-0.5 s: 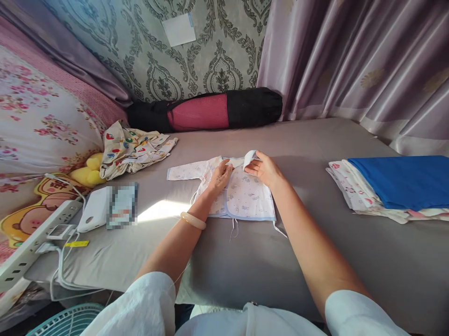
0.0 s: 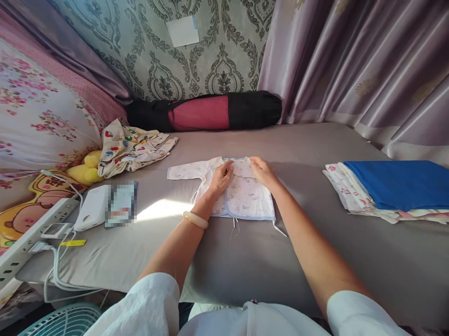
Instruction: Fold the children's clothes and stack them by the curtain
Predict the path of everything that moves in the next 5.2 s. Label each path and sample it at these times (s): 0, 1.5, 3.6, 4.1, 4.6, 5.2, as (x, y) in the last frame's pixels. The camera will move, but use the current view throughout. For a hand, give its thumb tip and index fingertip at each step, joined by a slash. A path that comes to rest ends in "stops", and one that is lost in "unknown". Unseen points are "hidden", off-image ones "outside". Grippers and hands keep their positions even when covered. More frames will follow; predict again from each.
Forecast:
left hand: (231, 168)/(233, 162) (221, 164)/(223, 159) (171, 162)/(166, 160) (182, 142)/(180, 140) (206, 149)/(205, 149) (208, 155)/(210, 152)
right hand: (251, 162)/(246, 159) (232, 170)/(235, 161) (207, 170)/(210, 161) (206, 170)/(209, 161) unknown

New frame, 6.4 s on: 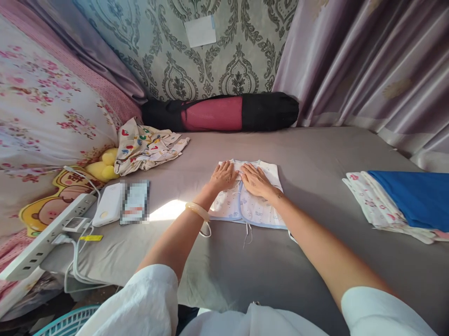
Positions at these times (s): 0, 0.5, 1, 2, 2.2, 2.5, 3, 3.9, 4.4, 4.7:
right hand: (243, 175)/(241, 167) (247, 174)/(248, 165) (245, 196)/(244, 181) (246, 213)/(242, 197) (251, 222)/(246, 205) (279, 231)/(269, 215) (296, 219)/(294, 208) (290, 218)/(286, 208) (285, 220)/(280, 220) (289, 227)/(284, 228)

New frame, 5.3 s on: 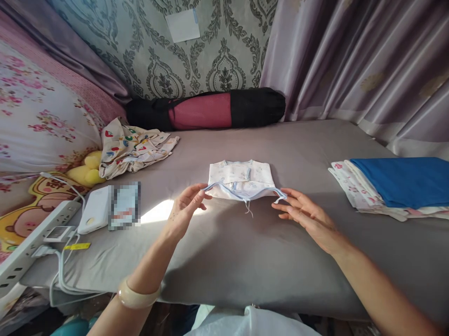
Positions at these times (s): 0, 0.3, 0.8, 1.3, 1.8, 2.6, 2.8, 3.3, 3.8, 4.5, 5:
left hand: (205, 191)/(208, 187) (215, 195)/(212, 181) (220, 180)/(217, 170) (222, 179)/(218, 168) (221, 178)/(220, 172) (244, 185)/(245, 182) (244, 185)/(244, 182) (244, 182)/(238, 172) (239, 173)/(238, 166) (233, 172)/(230, 164) (227, 173)/(224, 165)
right hand: (287, 203)/(280, 190) (276, 207)/(279, 183) (265, 191)/(271, 171) (258, 186)/(267, 169) (262, 185)/(261, 178) (236, 162)/(243, 165) (236, 166)/(240, 164) (245, 162)/(239, 160) (243, 176)/(239, 167) (245, 177)/(246, 165) (250, 176)/(253, 165)

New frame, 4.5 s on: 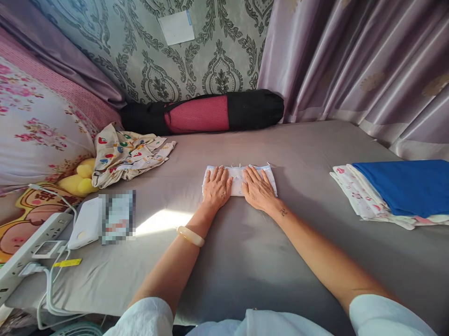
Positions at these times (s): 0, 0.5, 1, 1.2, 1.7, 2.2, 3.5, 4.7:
left hand: (231, 179)/(228, 170) (225, 179)/(221, 170) (218, 179)/(213, 170) (213, 177)/(212, 169) (204, 177)/(205, 174) (203, 178)/(205, 174) (197, 175)/(199, 172) (192, 174)/(195, 171)
right hand: (244, 183)/(244, 171) (248, 182)/(251, 170) (258, 179)/(266, 168) (258, 178)/(267, 168) (252, 180)/(257, 168) (239, 178)/(242, 168) (214, 181)/(218, 169) (203, 180)/(208, 168)

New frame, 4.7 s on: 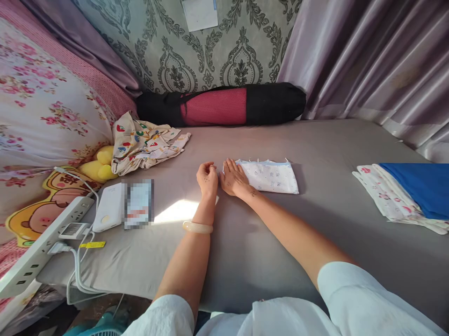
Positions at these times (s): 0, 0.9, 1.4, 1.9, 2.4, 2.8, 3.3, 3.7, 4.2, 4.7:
left hand: (211, 167)/(214, 163) (234, 176)/(240, 167) (249, 178)/(249, 170) (257, 178)/(255, 168) (255, 176)/(252, 166) (253, 176)/(249, 167) (247, 172)/(241, 163) (241, 168)/(241, 167) (234, 166)/(236, 162) (234, 166)/(234, 163)
right hand: (222, 173)/(225, 162) (245, 173)/(243, 162) (254, 174)/(252, 165) (262, 174)/(261, 164) (266, 172)/(266, 163) (267, 173)/(267, 163) (275, 170)/(280, 161) (278, 169)/(277, 166) stops

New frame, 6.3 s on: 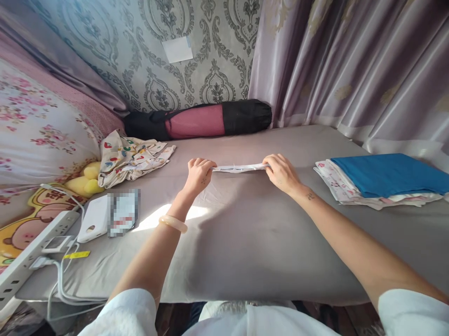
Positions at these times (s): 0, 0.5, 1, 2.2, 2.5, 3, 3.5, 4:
white baby shirt with blue trim: (239, 168) (239, 180) stops
left hand: (209, 169)/(217, 168) (209, 189)/(218, 188) (215, 192)/(218, 193) (237, 177)/(235, 171) (235, 178)/(232, 171) (233, 176)/(230, 169) (233, 177)/(229, 171) (228, 177)/(223, 171)
right hand: (268, 167)/(261, 167) (268, 186)/(259, 186) (270, 192)/(260, 193) (242, 180)/(238, 170) (239, 179)/(237, 170) (242, 178)/(242, 168) (243, 179)/(244, 171) (245, 179)/(247, 171)

